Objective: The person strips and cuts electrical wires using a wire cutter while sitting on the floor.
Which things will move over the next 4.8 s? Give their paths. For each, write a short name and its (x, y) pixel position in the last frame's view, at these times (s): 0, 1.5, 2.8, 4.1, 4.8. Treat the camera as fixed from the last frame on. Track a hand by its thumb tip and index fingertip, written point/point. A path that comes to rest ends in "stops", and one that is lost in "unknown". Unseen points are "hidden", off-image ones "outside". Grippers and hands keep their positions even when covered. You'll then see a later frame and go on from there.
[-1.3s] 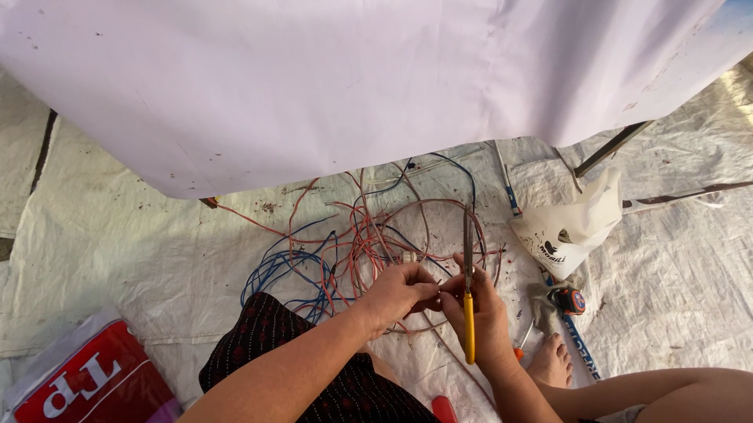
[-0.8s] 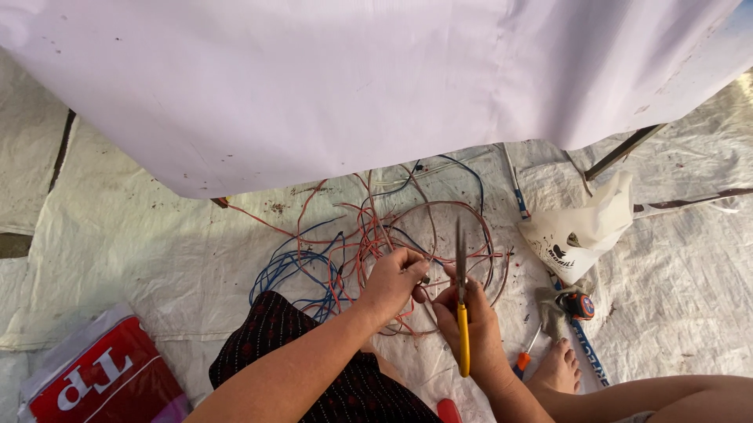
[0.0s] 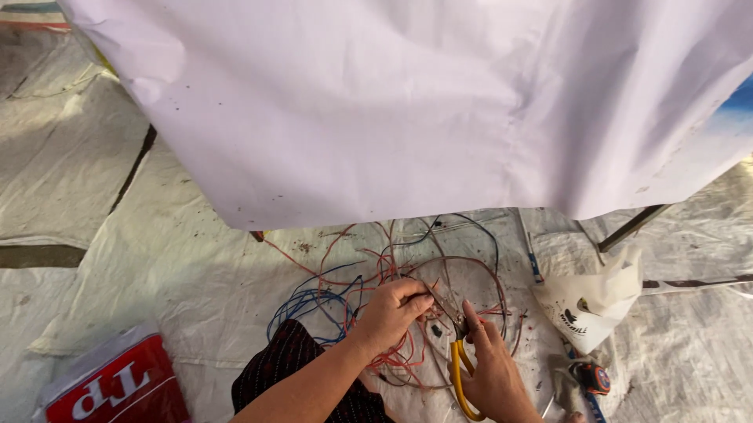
scissors with yellow and red handles: (459, 331) (445, 327) (449, 327) (438, 328) (438, 328)
right hand: (461, 366)/(466, 305) (430, 352)/(450, 302) (428, 357)/(454, 301) (413, 372)/(448, 298) (410, 378)/(446, 298)

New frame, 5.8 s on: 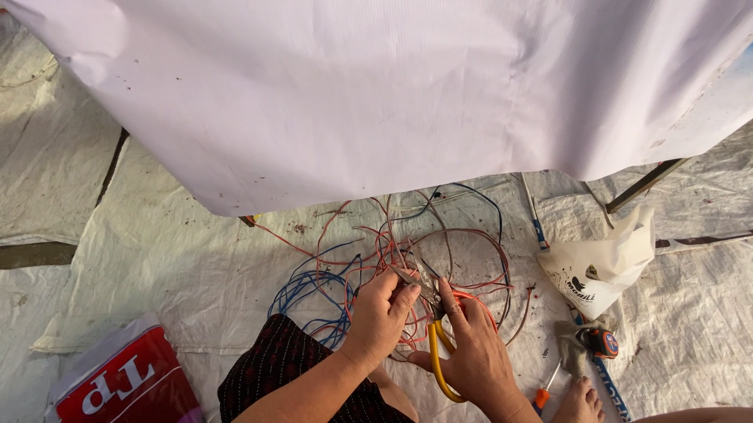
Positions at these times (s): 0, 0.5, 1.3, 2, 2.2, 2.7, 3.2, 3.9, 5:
scissors with yellow and red handles: (437, 311) (435, 313) (436, 309) (442, 314) (443, 314) (445, 316) (448, 310) (457, 313) (478, 292)
red electrical wire: (387, 254) (387, 256) (386, 257) (385, 258) (386, 259) (388, 257) (389, 258) (390, 256) (404, 262)
left hand: (414, 290)/(417, 285) (414, 290)/(413, 290) (416, 291)/(414, 291) (419, 293)/(412, 299) (419, 293)/(414, 298) (420, 295)/(410, 301) (416, 299)/(415, 298) (407, 290)/(417, 290) (432, 318)/(435, 315)
right hand: (409, 363)/(443, 281) (406, 361)/(442, 284) (411, 359)/(445, 282) (425, 334)/(442, 282) (426, 335)/(441, 284) (432, 334)/(441, 287) (428, 346)/(450, 280) (442, 346)/(447, 290) (460, 317)/(462, 278)

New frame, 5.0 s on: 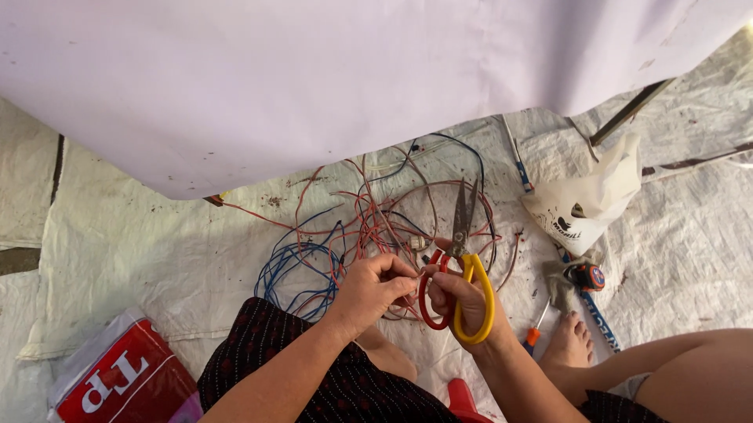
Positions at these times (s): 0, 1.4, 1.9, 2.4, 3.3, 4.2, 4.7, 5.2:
scissors with yellow and red handles: (456, 254) (422, 278) (419, 278) (419, 278) (420, 279) (464, 264) (470, 262) (480, 255)
left hand: (411, 286)/(413, 283) (390, 263)/(394, 254) (390, 263)/(390, 260) (393, 263)/(392, 251) (392, 264)/(389, 259) (381, 266)/(386, 255) (416, 286)/(421, 284) (421, 296)/(431, 297)
right hand: (439, 281)/(439, 242) (406, 310)/(428, 245) (404, 308)/(426, 245) (397, 319)/(431, 245) (396, 321)/(430, 247) (439, 281)/(448, 241) (438, 291)/(452, 240) (450, 283)/(461, 235)

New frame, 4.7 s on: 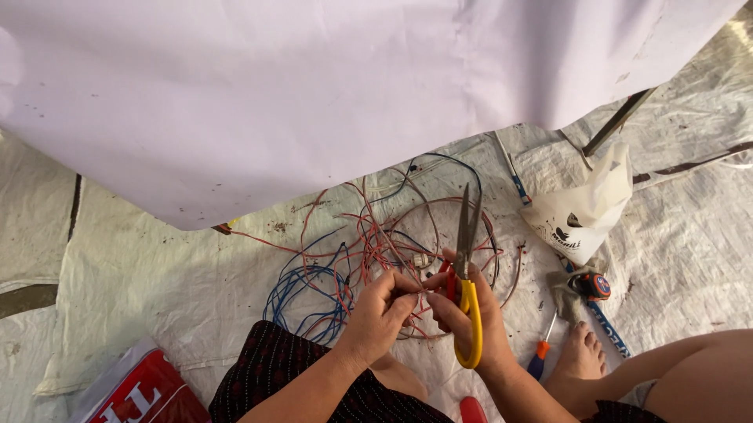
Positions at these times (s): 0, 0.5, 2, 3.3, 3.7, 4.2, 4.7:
scissors with yellow and red handles: (462, 274) (472, 267) (423, 295) (429, 304) (432, 294) (421, 293) (419, 294)
red electrical wire: (379, 248) (373, 249) (362, 243) stops
left hand: (411, 300)/(416, 297) (417, 309)/(427, 310) (385, 277)/(380, 289) (377, 284)/(381, 283) (375, 276)/(386, 266) (374, 282)/(389, 273) (370, 285)/(387, 280)
right hand: (433, 304)/(445, 253) (444, 295)/(452, 248) (422, 317)/(429, 262) (432, 315)/(417, 275) (415, 348)/(433, 254) (408, 333)/(425, 260) (406, 330)/(423, 263)

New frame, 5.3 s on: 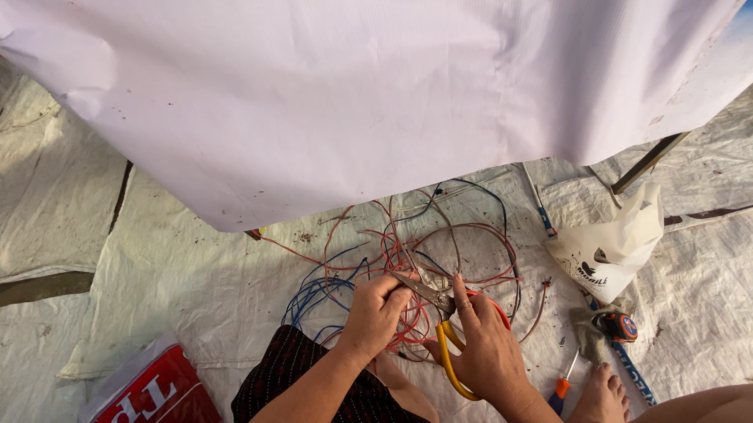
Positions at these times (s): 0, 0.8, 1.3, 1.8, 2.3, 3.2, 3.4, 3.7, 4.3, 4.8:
scissors with yellow and red handles: (446, 309) (446, 309) (444, 309) (444, 309) (446, 309) (448, 314) (449, 314) (470, 303) (452, 310) (450, 315)
left hand: (406, 291)/(417, 282) (415, 290)/(408, 304) (421, 295)/(416, 278) (421, 296)/(417, 299) (423, 301)/(421, 286) (423, 303)/(417, 303) (423, 304)/(419, 301) (408, 298)/(423, 291) (408, 294)/(421, 295) (401, 298)/(416, 299)
right hand: (423, 344)/(460, 276) (429, 340)/(460, 275) (416, 355)/(460, 277) (417, 351)/(459, 278) (420, 352)/(461, 277) (438, 332)/(451, 282) (437, 332)/(448, 283) (459, 323)/(454, 294) (436, 345)/(452, 279) (439, 338)/(448, 282)

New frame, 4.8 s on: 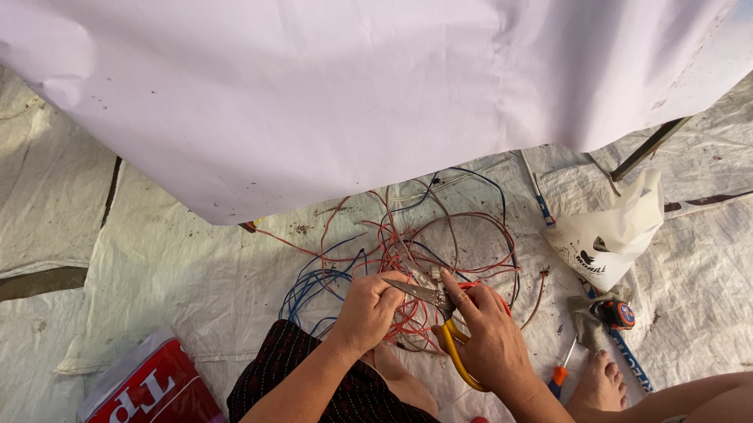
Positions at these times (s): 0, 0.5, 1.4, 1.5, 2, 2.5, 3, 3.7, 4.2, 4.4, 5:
scissors with yellow and red handles: (447, 307) (458, 299) (482, 285) (484, 283) (497, 278) (498, 278) (453, 296) stops
red electrical wire: (392, 250) (393, 251) (404, 259) (403, 259) (405, 257) (403, 256) (390, 245) (399, 245) stops
left hand: (397, 290)/(413, 291) (405, 299)/(420, 305) (445, 324)/(453, 328) (442, 323)/(447, 328) (447, 330)/(449, 304) (443, 312)/(443, 311) (405, 277)/(415, 271) (411, 280)/(412, 281) (410, 279)/(406, 285) (410, 280)/(404, 287) (406, 285)/(419, 277)
right hand: (436, 330)/(445, 273) (444, 318)/(456, 263) (460, 316)/(462, 262) (461, 316)/(467, 260) (474, 311)/(480, 258) (475, 309)/(479, 260) (439, 337)/(461, 265) (436, 320)/(459, 265) (435, 324)/(459, 265) (433, 324)/(460, 266) (447, 320)/(461, 266)

